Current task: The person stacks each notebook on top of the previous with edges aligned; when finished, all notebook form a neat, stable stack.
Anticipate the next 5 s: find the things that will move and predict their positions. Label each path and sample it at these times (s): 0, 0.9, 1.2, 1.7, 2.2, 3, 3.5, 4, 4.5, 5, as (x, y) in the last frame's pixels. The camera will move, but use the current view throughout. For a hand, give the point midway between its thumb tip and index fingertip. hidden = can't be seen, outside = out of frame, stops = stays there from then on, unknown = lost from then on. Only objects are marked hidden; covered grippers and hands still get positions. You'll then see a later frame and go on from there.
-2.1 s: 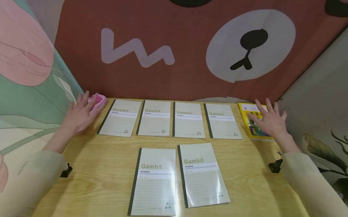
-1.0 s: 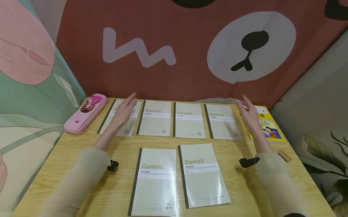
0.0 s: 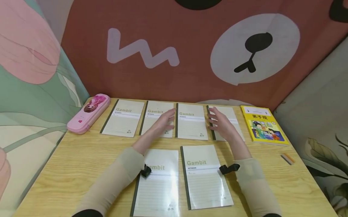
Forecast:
white Gambit notebook: (191, 121) (192, 120) (189, 118) (171, 116) (161, 116) (158, 117) stops
left hand: (176, 109) (178, 116) (174, 115) (157, 110) (149, 112) (148, 113) stops
right hand: (212, 108) (209, 118) (205, 116) (187, 113) (176, 114) (175, 118) (173, 119) (170, 118) (172, 115) (171, 115)

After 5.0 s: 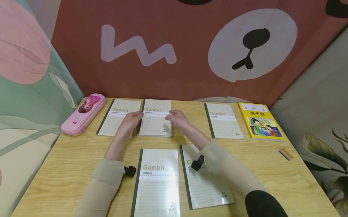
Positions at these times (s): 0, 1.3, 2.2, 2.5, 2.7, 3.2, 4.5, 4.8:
white Gambit notebook: (206, 175) (206, 175) (205, 173) (205, 169) (205, 164) (190, 141) (157, 113) (155, 114)
left hand: (143, 113) (178, 133) (187, 146) (185, 147) (187, 144) (172, 124) (141, 108) (141, 109)
right hand: (169, 114) (208, 127) (218, 145) (219, 147) (216, 145) (204, 125) (177, 106) (175, 108)

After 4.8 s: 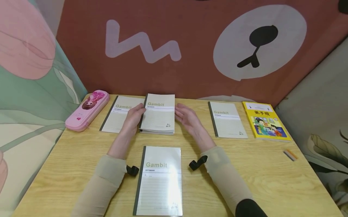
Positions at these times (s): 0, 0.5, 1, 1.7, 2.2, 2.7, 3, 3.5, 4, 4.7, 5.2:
right hand: (179, 106) (177, 107) (176, 108) (176, 109) (176, 110) (177, 111) (180, 111) (186, 122) (187, 140) (183, 148) (184, 149)

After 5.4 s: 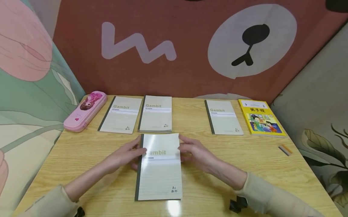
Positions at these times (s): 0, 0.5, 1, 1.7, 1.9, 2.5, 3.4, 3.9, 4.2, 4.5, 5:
white Gambit notebook: (159, 166) (159, 145) (158, 118) (157, 111) stops
left hand: (146, 142) (144, 124) (141, 106) (141, 102) stops
right hand: (180, 142) (182, 122) (184, 101) (180, 100) (179, 100) (178, 101) (176, 102) (174, 103) unknown

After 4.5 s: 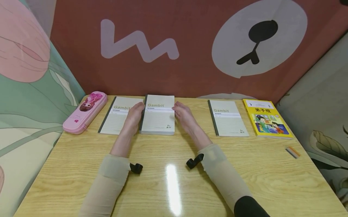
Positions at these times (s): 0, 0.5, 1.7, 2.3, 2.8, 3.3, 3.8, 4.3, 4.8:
white Gambit notebook: (228, 118) (228, 118) (228, 118) (228, 118) (228, 118) (228, 119) (226, 119) (216, 112) (191, 105)
left hand: (143, 104) (143, 104) (188, 103) (205, 107) (211, 108) (212, 110) (213, 115) (201, 107) (174, 100)

